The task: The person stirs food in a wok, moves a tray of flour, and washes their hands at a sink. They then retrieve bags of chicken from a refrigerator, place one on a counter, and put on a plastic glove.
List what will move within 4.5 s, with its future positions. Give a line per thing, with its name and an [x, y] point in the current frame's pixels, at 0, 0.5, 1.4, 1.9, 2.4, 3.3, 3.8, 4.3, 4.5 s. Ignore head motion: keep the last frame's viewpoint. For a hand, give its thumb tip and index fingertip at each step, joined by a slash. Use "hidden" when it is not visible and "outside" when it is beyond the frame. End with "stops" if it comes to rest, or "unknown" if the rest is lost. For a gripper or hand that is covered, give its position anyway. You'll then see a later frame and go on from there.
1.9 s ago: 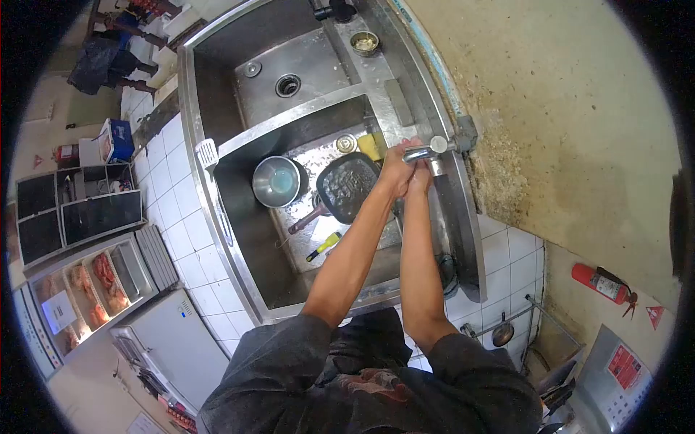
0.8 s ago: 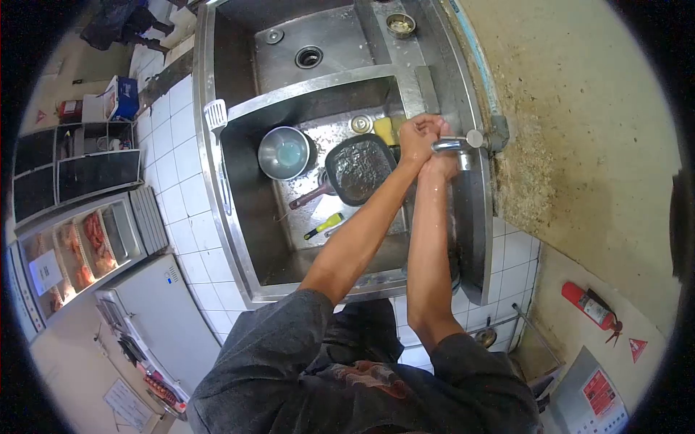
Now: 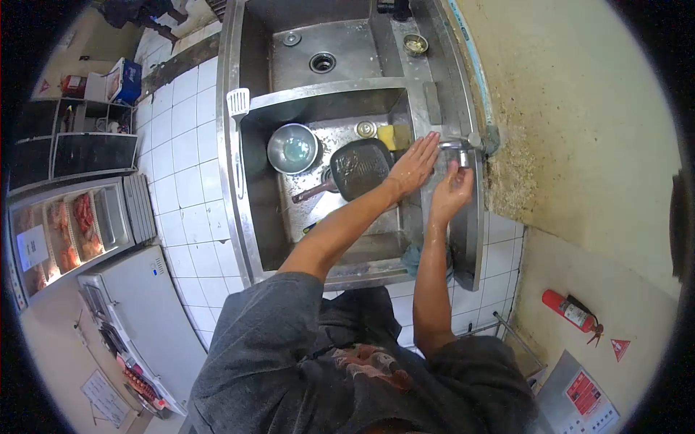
glass refrigerator door: [65, 237] [65, 237] [65, 237] [65, 237] [65, 237] [61, 246] [57, 235] [61, 133] [66, 123]
left hand: [430, 164]/[436, 146] [349, 177]/[348, 173] [140, 310]/[136, 290] [198, 359]/[207, 357] [79, 288]/[79, 288] [64, 281]/[67, 280] [85, 276]/[88, 272] [135, 299]/[138, 296] [136, 287]/[141, 288]
right hand: [456, 164]/[455, 168] [392, 193]/[406, 201] [228, 254]/[243, 252] [92, 217]/[115, 201] [86, 268]/[85, 265] [127, 214]/[132, 213] [101, 221]/[102, 214] [101, 186]/[103, 176] [102, 160]/[103, 152]

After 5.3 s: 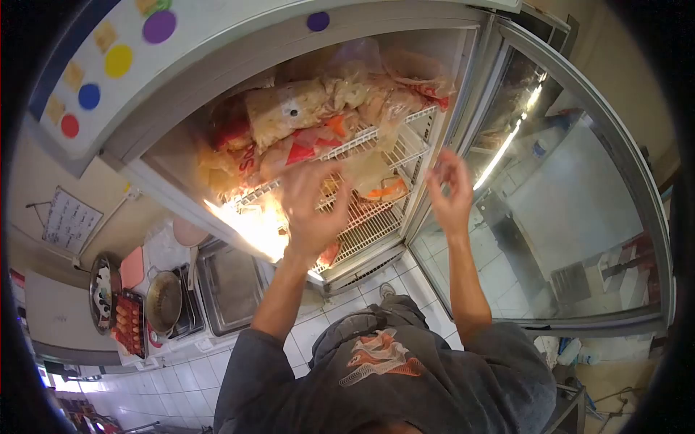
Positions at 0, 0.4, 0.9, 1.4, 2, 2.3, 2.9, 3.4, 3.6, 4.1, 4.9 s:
bag of pale meat with white label: [285, 111] [271, 105] [267, 108] [279, 103] [222, 158] [222, 158] [222, 158] [222, 158] [222, 158] hidden hidden
red-banded bag of pink meat: [291, 150] [291, 150] [291, 150] [291, 150] [291, 150] [291, 150] [291, 150] [280, 136] [293, 144] [280, 154] [271, 130]
clear zip bag of meat: hidden hidden hidden [226, 114] [215, 127] [234, 124] [287, 74] [304, 72] [278, 83] [263, 111] [255, 93]
left hand: [349, 182]/[339, 165] [326, 121]/[314, 90] [315, 104]/[318, 95] [334, 102]/[336, 92] [273, 258]/[269, 259] [272, 265]/[267, 265] [246, 196]/[219, 192] [262, 143]/[244, 139] [259, 145]/[253, 146] [239, 143]/[235, 144] [264, 139]/[223, 146]
right hand: [429, 173]/[439, 157] [412, 162]/[411, 156] [383, 176]/[380, 171] [344, 156]/[339, 147] [201, 166]/[209, 159] [226, 121]/[223, 116] [274, 55]/[272, 45] [290, 56]/[288, 48] [279, 69]/[278, 63] [245, 117]/[245, 100] [263, 60]/[255, 68]

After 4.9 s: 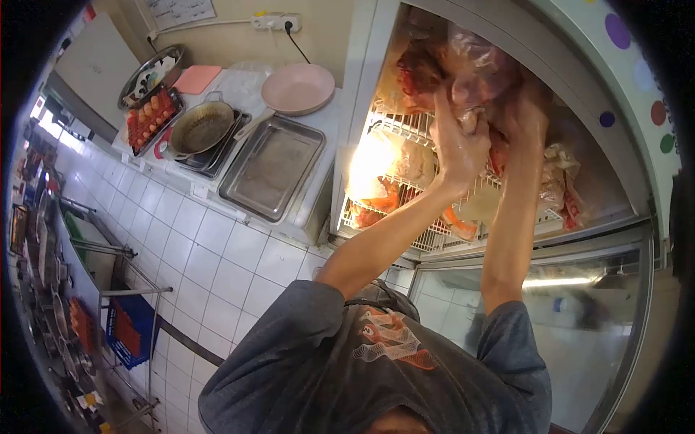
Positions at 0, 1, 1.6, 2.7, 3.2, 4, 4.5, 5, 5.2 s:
red-banded bag of pink meat: [472, 109] [475, 122] [463, 134] [469, 141] [478, 143] [474, 130] [430, 75] [445, 89] [439, 87]
clear zip bag of meat: [481, 67] [498, 92] [516, 94] [529, 106] [530, 105] [510, 91] hidden hidden hidden
left hand: [478, 116]/[447, 80] [495, 139]/[488, 88] [442, 118]/[438, 82] [458, 46]/[461, 22] [447, 130]/[404, 107] [445, 46]/[436, 42] [449, 80]/[445, 57] [490, 133]/[504, 121] [468, 88]/[470, 66]
right hand: [520, 62]/[507, 57] [546, 88]/[539, 72] [527, 114]/[513, 109] [531, 120]/[509, 124] [537, 122]/[511, 119] [525, 96]/[513, 89] [443, 50]/[432, 50] [490, 104]/[478, 86] [461, 56]/[453, 41]

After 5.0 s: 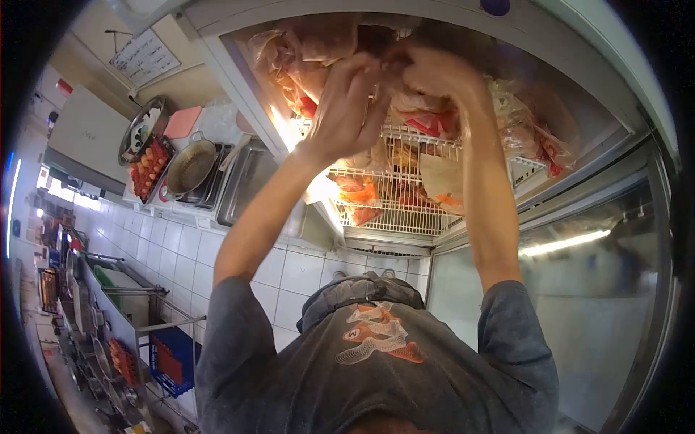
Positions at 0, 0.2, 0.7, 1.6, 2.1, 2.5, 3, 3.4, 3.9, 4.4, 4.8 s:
red-printed bag of chicken pieces: hidden hidden hidden hidden [411, 110] [385, 211] [370, 214] [353, 202] [387, 203] [407, 168] [407, 159]
red-banded bag of pink meat: [304, 78] [299, 78] [300, 90] [324, 102] [325, 80] stops
left hand: [381, 96]/[382, 77] [344, 62]/[331, 41] [331, 57]/[313, 39] [310, 44]/[316, 38] [299, 143]/[340, 123] [373, 194]/[389, 172] [308, 228]/[334, 200] [274, 224]/[319, 194] [346, 221]/[360, 202] [404, 161]/[397, 146] [419, 185]/[377, 147]
right hand: [388, 66]/[376, 53] [346, 33]/[339, 22] outside outside [424, 93]/[470, 91] [389, 268]/[453, 249] [442, 240]/[413, 214] [416, 186]/[400, 174] [447, 157]/[430, 148] [447, 143]/[441, 135] [433, 199]/[426, 191]

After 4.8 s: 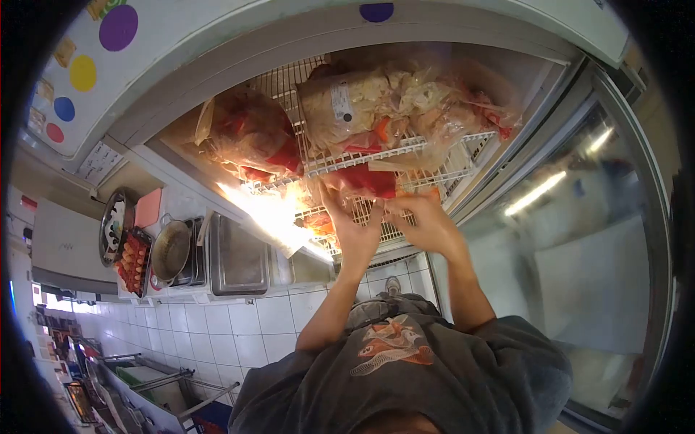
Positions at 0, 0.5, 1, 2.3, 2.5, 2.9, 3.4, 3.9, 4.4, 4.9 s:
bag of pale meat with white label: [344, 106] [346, 107] [312, 115] [308, 81] [279, 76] [288, 77] hidden hidden hidden hidden
red-printed bag of chicken pieces: [358, 182] [355, 186] [353, 184] [373, 181] stops
red-banded bag of pink meat: [257, 132] [257, 132] [257, 132] [257, 132] [257, 132] [257, 132] [257, 132] [266, 149] [286, 173] [286, 173]
left hand: [379, 202]/[327, 181] [398, 196]/[378, 165] [394, 195]/[376, 165] [361, 217]/[307, 161] [350, 253]/[327, 222] [341, 257]/[325, 230] [365, 277]/[359, 253] [304, 235]/[280, 220] [327, 241]/[309, 236] [359, 247]/[325, 249]
right hand: [395, 212]/[386, 206] [402, 110]/[365, 73] [349, 108]/[337, 53] [355, 48]/[343, 44] [311, 31]/[309, 29] [276, 38]/[285, 30] [340, 138]/[345, 127] [281, 180]/[285, 163] [357, 73]/[367, 61] [391, 101]/[406, 78]

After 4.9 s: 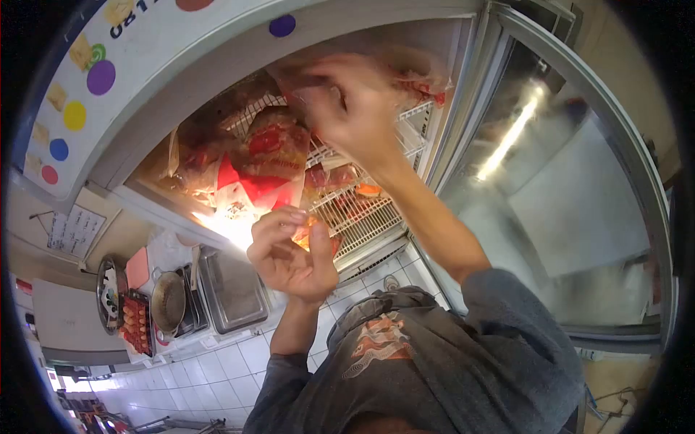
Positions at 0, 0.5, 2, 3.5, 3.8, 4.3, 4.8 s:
nearly empty clear bag with red print: [424, 78] [427, 58] [458, 131] [398, 57] hidden hidden hidden
clear bag of raw chicken: [370, 97] [370, 97] [370, 97] [366, 98] [387, 75] [388, 69] [385, 64]
left hand: [319, 223]/[287, 228] [344, 224]/[324, 225] [437, 162]/[441, 153] [407, 233]/[402, 220] [403, 223]/[396, 206] [426, 78]/[372, 65] [392, 61]/[363, 58]
right hand: [315, 96]/[321, 73] [439, 36]/[440, 27] [494, 149]/[486, 140] [392, 119]/[371, 95] [397, 48]/[395, 39] [418, 63]/[413, 57] [396, 54]/[395, 45]

